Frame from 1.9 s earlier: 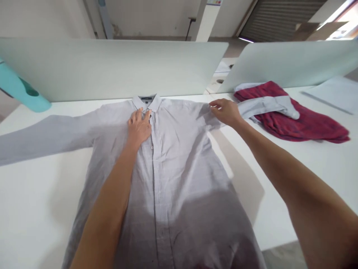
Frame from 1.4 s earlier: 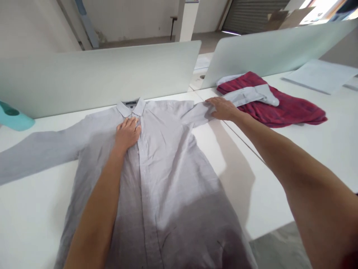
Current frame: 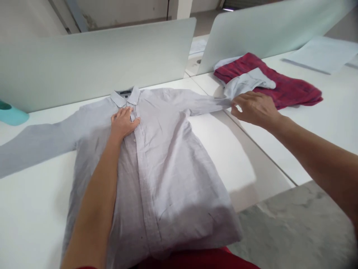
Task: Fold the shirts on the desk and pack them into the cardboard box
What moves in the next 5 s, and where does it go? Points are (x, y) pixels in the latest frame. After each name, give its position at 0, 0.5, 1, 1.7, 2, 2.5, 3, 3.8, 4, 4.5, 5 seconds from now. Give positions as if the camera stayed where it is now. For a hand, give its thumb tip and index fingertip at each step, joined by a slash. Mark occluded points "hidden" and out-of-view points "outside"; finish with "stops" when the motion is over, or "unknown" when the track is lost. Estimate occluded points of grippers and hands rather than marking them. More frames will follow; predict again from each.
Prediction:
right hand: (233, 106)/(230, 108) (192, 135)/(196, 138) (199, 142)/(206, 143) (184, 115)/(187, 118) (180, 107)/(182, 113) (181, 111)/(189, 113) (184, 115)/(187, 116) (177, 107)/(180, 112) (152, 110)/(151, 101) (137, 106)/(138, 97) (137, 110)/(136, 102)

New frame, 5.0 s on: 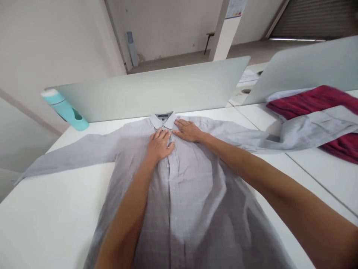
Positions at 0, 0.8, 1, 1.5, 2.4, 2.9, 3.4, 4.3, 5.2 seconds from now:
left hand: (172, 143)/(172, 134) (172, 143)/(172, 134) (171, 143)/(171, 134) (172, 143)/(171, 134) (152, 122)/(154, 118) (155, 122)/(151, 118) (152, 119)/(150, 121) (151, 117)/(152, 119) (141, 124)/(140, 124)
right hand: (173, 131)/(173, 124) (179, 122)/(183, 116) (185, 123)/(189, 115) (197, 127)/(200, 119) (217, 115)/(213, 110) (181, 118)/(180, 116) (182, 113)/(181, 115) (180, 117)/(177, 116) (186, 118)/(184, 117)

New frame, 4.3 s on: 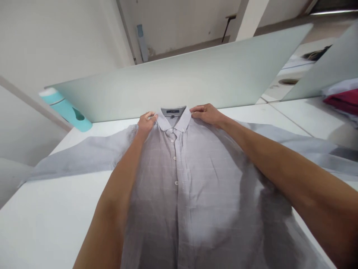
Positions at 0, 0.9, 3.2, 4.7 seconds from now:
light gray button-up shirt: (184, 197) (184, 196) (177, 206) hidden
left hand: (157, 116)/(158, 119) (146, 125)/(145, 125) (132, 201)/(137, 182) unknown
right hand: (192, 117)/(188, 116) (200, 117)/(197, 117) outside (208, 152)/(216, 129)

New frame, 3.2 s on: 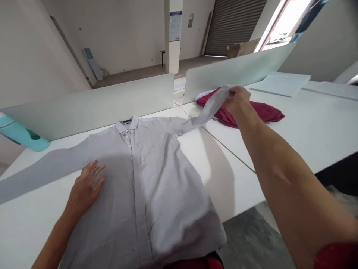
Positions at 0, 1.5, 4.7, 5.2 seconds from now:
light gray button-up shirt: (140, 179) (149, 173) (145, 181) (145, 180)
left hand: (103, 176)/(106, 167) (145, 47)/(159, 48) (98, 146)/(101, 146) (96, 148)/(99, 147)
right hand: (223, 84)/(219, 86) (149, 138)/(152, 125) (154, 138)/(154, 130) (154, 138)/(155, 130)

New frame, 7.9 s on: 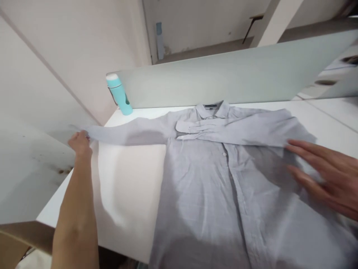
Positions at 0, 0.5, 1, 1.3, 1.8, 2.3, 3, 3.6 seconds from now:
light gray button-up shirt: (235, 179) (266, 189) hidden outside (241, 188) (240, 190) (243, 191) (231, 185)
left hand: (87, 130)/(88, 132) (76, 68)/(60, 81) outside outside (303, 137)/(308, 129) (199, 146)/(197, 136) (176, 136)/(178, 130) (176, 137)/(178, 134)

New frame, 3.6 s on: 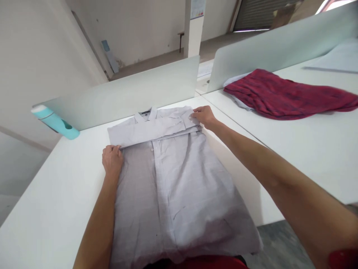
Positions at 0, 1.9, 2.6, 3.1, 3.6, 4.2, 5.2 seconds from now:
left hand: (118, 150)/(121, 147) (112, 153)/(111, 149) (111, 152)/(110, 151) (99, 210)/(98, 200) (174, 210)/(174, 194) (224, 227)/(238, 215) (231, 231)/(239, 227)
right hand: (189, 118)/(192, 115) (191, 122)/(189, 116) (187, 131)/(186, 122) (271, 196)/(270, 198) (271, 255)/(268, 244) (260, 248)/(252, 239) (263, 234)/(261, 244)

